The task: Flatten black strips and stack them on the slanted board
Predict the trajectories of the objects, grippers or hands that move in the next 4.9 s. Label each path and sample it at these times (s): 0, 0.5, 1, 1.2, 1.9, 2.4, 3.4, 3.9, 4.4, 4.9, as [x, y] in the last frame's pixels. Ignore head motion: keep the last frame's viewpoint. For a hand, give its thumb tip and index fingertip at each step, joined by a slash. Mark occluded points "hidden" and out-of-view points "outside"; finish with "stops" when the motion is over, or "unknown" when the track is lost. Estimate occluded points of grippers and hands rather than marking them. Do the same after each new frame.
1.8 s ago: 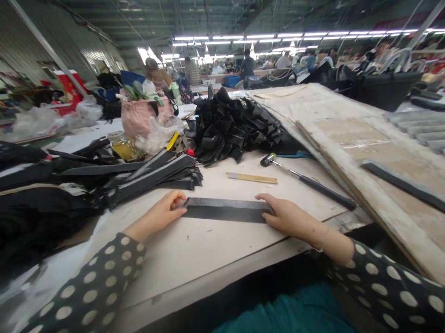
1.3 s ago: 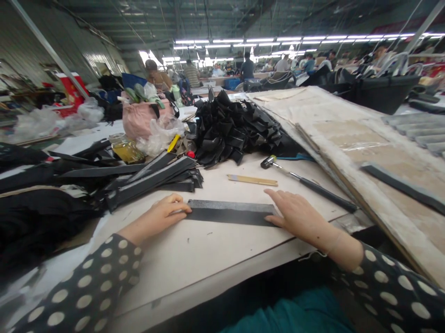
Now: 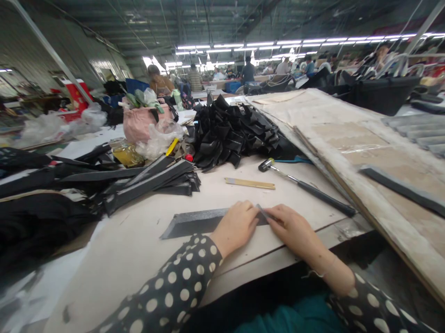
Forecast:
black strip with grey folded edge: [212, 222] [211, 222] [213, 222] [212, 222] [212, 223] [210, 220] [207, 219] [206, 217] [253, 213] [254, 214]
left hand: [258, 221]/[262, 215] [258, 218]/[262, 210] [260, 219]/[262, 213] [261, 219]/[261, 212] [259, 220]/[256, 206] [253, 217]/[254, 202] [248, 214]/[248, 205] [246, 215]/[249, 210] [251, 212]/[257, 204] [253, 212]/[258, 208]
right hand: [270, 218]/[262, 213] [270, 221]/[262, 220] [273, 226]/[270, 228] [270, 231]/[271, 229] [266, 213]/[275, 221] [266, 207]/[269, 215] [258, 203]/[251, 205] [256, 212]/[257, 214] [282, 204]/[280, 204] [269, 208]/[263, 209]

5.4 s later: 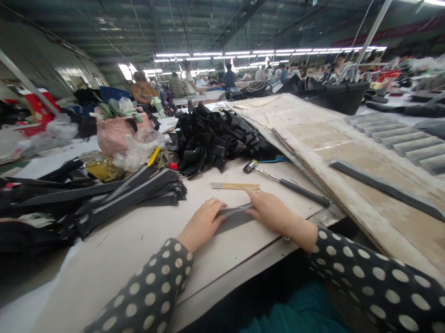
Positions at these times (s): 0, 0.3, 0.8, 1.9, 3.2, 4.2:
black strip with grey folded edge: [234, 218] [230, 222] [223, 222] [239, 259] [246, 253] [247, 255]
left hand: [226, 217]/[230, 210] [225, 218]/[228, 216] [206, 224]/[212, 215] [203, 219]/[206, 202] [205, 215]/[211, 215] [207, 219]/[217, 212]
right hand: [247, 210]/[244, 196] [240, 215]/[232, 217] [229, 216]/[221, 206] [228, 233]/[219, 212] [218, 209]/[215, 215] [226, 206]/[219, 206]

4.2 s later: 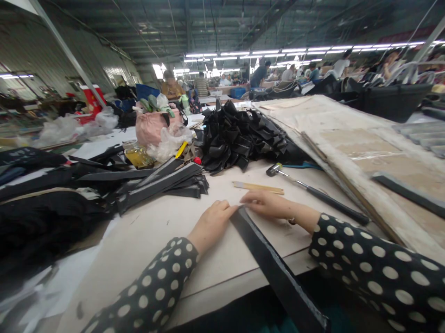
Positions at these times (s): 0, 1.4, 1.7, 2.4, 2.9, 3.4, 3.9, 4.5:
black strip with grey folded edge: [268, 258] [244, 225] [244, 225] [253, 216] [253, 216] [266, 212] [249, 217] [260, 215]
left hand: [229, 215]/[239, 210] [229, 210]/[234, 210] [229, 211]/[232, 214] [228, 224]/[228, 218] [228, 229]/[228, 218] [227, 230]/[225, 218] [226, 228]/[225, 220] [220, 227]/[222, 209]
right hand: [250, 205]/[242, 204] [249, 220]/[238, 213] [248, 219]/[241, 219] [269, 199]/[262, 194] [275, 197]/[275, 199] [236, 217]/[235, 220] [254, 210]/[256, 214] [296, 194]/[296, 198]

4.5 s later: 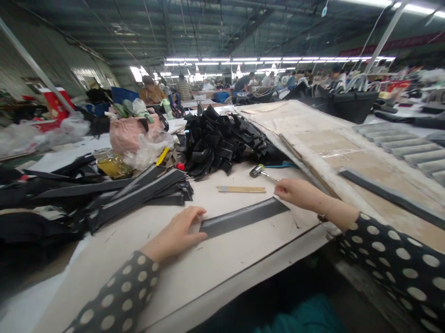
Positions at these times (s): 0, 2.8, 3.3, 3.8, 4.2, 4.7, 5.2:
wide grey glued strip: hidden outside outside outside [361, 264] [242, 217] [229, 223]
right hand: [275, 193]/[277, 197] [438, 184]/outside outside unknown

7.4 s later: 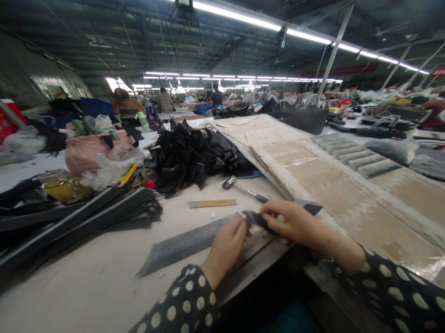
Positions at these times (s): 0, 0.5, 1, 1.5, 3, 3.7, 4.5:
bundle of black strips: [282, 216] [277, 220] [285, 229] [270, 233] [390, 159] [338, 208] [338, 208]
thin black strip: hidden hidden hidden hidden [233, 206] [231, 220] [247, 218]
left hand: [245, 223]/[250, 233] [269, 233]/[265, 237] [247, 223]/[246, 237] [258, 229]/[250, 239] [213, 202]/[219, 211] [226, 231]/[231, 226] [198, 223]/[201, 208]
right hand: [273, 210]/[269, 213] [283, 220]/[277, 221] [282, 202]/[277, 204] [272, 231]/[267, 233] [367, 172]/[373, 157] [239, 218]/[230, 211] [256, 221]/[237, 212]

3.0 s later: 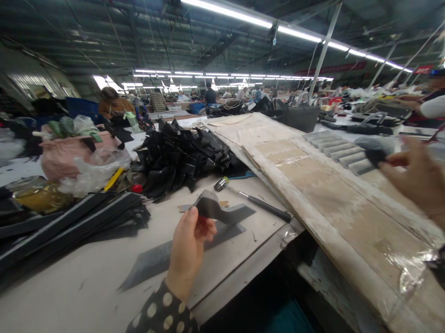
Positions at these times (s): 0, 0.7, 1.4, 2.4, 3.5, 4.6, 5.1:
bundle of black strips: [379, 157] [329, 207] stops
wide grey glued strip: [170, 256] [170, 256] [170, 256] [170, 256] [170, 256] [168, 250] [176, 243]
thin black strip: [221, 212] [218, 227] [234, 226] [197, 248] [191, 251] [182, 253] [183, 251]
left hand: [198, 209]/[206, 217] [211, 241]/[218, 234] [182, 233]/[187, 215] [138, 268]/[145, 240] [141, 268]/[148, 246] [229, 235]/[234, 236] [235, 238]/[236, 229]
right hand: [357, 171]/[362, 155] [227, 224]/[219, 216] [243, 229]/[224, 218] [231, 229]/[247, 228] [231, 231]/[240, 233] [239, 246]/[228, 241] [244, 233]/[242, 229]

